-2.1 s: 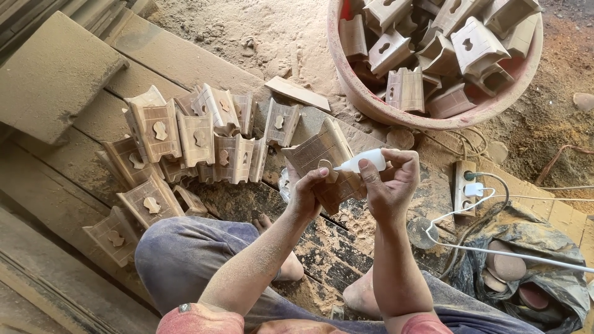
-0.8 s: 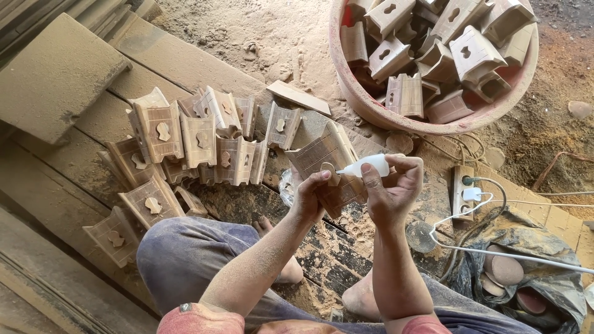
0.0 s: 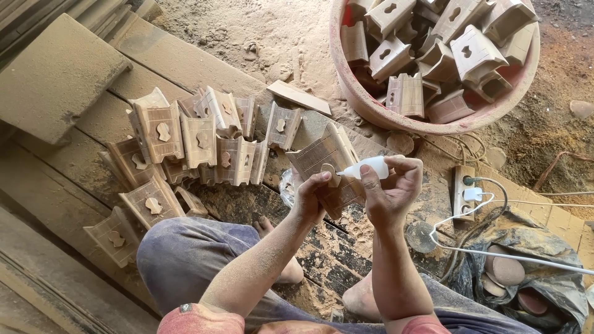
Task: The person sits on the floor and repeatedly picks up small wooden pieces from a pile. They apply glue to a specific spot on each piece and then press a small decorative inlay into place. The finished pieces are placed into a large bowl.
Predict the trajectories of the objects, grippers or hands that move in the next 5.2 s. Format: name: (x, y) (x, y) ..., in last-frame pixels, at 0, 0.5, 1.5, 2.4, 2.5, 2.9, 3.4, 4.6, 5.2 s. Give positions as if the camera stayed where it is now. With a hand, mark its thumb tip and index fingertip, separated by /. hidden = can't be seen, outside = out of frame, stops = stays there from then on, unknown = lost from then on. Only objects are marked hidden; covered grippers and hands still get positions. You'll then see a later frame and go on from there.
white glue bottle: (368, 169) (367, 169) (388, 156) (384, 162) (383, 162) (381, 162) (382, 163) (415, 124) (391, 143)
hollow carved wooden piece: (328, 170) (328, 169) (338, 166) (337, 164) (338, 164) (337, 165) (338, 165) (72, 196) (243, 223)
left hand: (329, 176)/(320, 161) (329, 175)/(309, 158) (317, 165)/(312, 156) (325, 179)/(302, 157) (324, 180)/(300, 156) (325, 181)/(301, 157) (326, 180)/(302, 158) (64, 206)/(54, 192) (236, 215)/(226, 211)
right hand: (362, 165)/(388, 163) (361, 165)/(386, 164) (399, 155)/(415, 144) (388, 163)/(405, 147) (386, 164)/(403, 148) (385, 165)/(403, 149) (383, 165)/(402, 150) (413, 132)/(425, 128) (379, 146)/(391, 139)

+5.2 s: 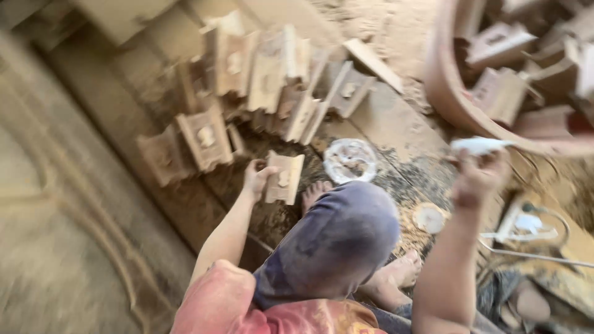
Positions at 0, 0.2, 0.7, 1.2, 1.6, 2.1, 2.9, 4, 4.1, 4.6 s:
white glue bottle: (479, 146) (441, 165) (414, 180) (402, 188) (402, 188) (402, 188) (402, 188) hidden hidden hidden
hollow carved wooden piece: (283, 178) (281, 169) (280, 159) (279, 153) stops
hollow carved wooden piece: (499, 95) (499, 95) (499, 95) (505, 93) (501, 83) (379, 156) (373, 139) (378, 138) stops
small decorative wooden inlay: hidden hidden hidden hidden hidden hidden hidden (411, 143) (403, 148) (390, 149)
left hand: (277, 168)/(268, 161) (275, 158)/(268, 152) (264, 152)/(258, 143) (237, 191)/(236, 177) (230, 178)/(224, 164) (415, 154)/(411, 96) (378, 143)/(371, 103) (376, 143)/(354, 106) (376, 146)/(354, 106) (382, 142)/(352, 99)
right hand: (462, 145)/(479, 141) (426, 165)/(438, 161) (416, 189)/(426, 175) (494, 93)/(535, 89) (494, 81)/(541, 83) (408, 177)/(404, 124) (341, 162)/(341, 164) (415, 147)/(430, 156) (402, 150)/(416, 159) (386, 165)/(409, 149)

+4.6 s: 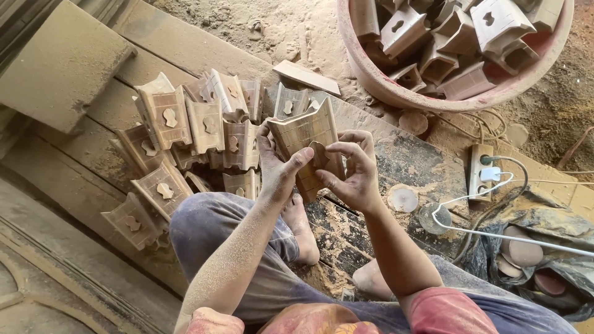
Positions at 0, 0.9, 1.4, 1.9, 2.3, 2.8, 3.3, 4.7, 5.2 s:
left hand: (309, 149)/(274, 120) (311, 153)/(273, 117) (308, 154)/(277, 114) (310, 154)/(280, 110) (315, 161)/(282, 108) (310, 157)/(278, 108) (312, 157)/(279, 106) (325, 155)/(294, 124) (323, 155)/(291, 122)
right hand: (318, 168)/(333, 148) (319, 174)/(325, 156) (322, 174)/(323, 156) (324, 171)/(326, 149) (327, 169)/(326, 149) (326, 170)/(326, 150) (325, 170)/(325, 151) (360, 173)/(372, 166) (371, 159)/(373, 166)

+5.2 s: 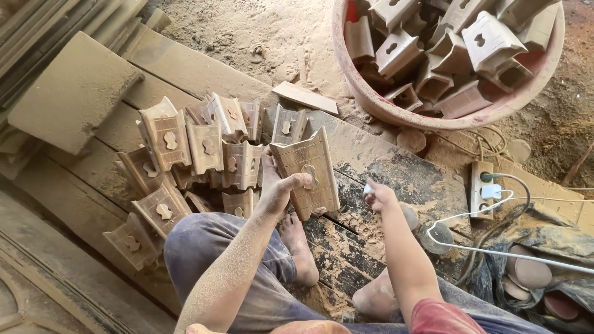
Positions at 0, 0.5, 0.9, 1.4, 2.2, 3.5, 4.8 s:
white glue bottle: (368, 190) (381, 141) (355, 165) (350, 169) (345, 173) (345, 177) (346, 179)
left hand: (313, 179)/(282, 147) (310, 186)/(282, 157) (313, 184)/(285, 167) (318, 184)/(285, 164) (313, 178)/(284, 162) (312, 180)/(287, 166) (312, 181)/(289, 165)
right hand: (368, 178)/(371, 185) (392, 145)/(396, 136) (359, 165)/(378, 158) (349, 168)/(373, 167) (344, 169)/(370, 170) (346, 172)/(370, 174) (346, 174)/(370, 174)

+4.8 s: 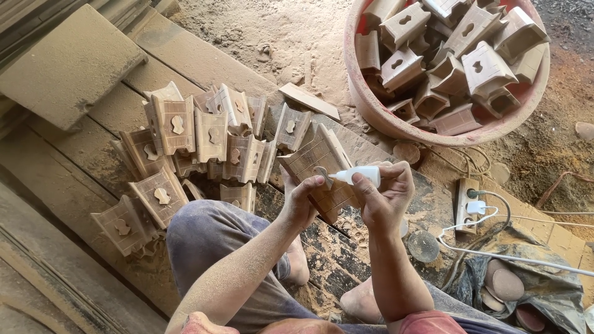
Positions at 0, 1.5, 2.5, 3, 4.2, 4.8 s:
white glue bottle: (359, 176) (377, 169) (379, 159) (396, 145) (390, 146) (369, 192)
hollow carved wooden piece: (322, 173) (324, 175) (323, 176) (287, 142) (113, 216) (117, 207)
small decorative wooden inlay: (322, 177) (321, 180) (325, 180) (286, 147) (109, 217) (120, 208)
left hand: (324, 176)/(301, 159) (305, 162)/(312, 155) (296, 161)/(296, 151) (251, 127)/(250, 118) (78, 206)/(88, 207) (94, 193)/(82, 197)
right hand: (360, 172)/(382, 174) (385, 163)/(397, 163) (390, 156)/(389, 160) (405, 148)/(403, 149) (384, 147)/(394, 143) (365, 193)/(370, 190)

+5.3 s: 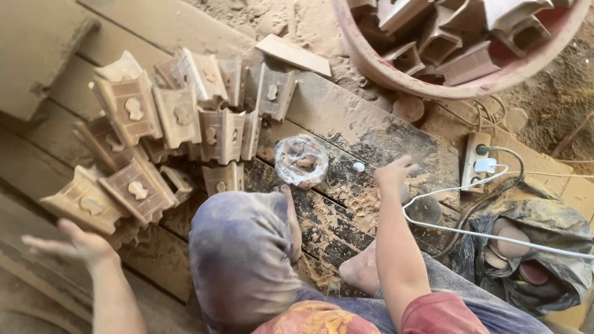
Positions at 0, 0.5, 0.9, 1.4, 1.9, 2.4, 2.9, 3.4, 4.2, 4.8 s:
hollow carved wooden piece: (468, 65) (468, 60) (466, 59) (466, 51) (334, 119) (281, 103) (289, 110) (318, 127) (332, 142) (325, 136)
small decorative wooden inlay: hidden hidden hidden hidden hidden hidden hidden (372, 124) (338, 143) (327, 139)
right hand: (386, 182)/(413, 157) (475, 66)/(488, 44) (463, 61)/(473, 60) (458, 66)/(476, 64) (359, 121)/(365, 106) (299, 161)/(296, 158) (298, 150)/(302, 139) (375, 122)/(385, 119) (340, 141)/(344, 134) (326, 156)/(337, 130)

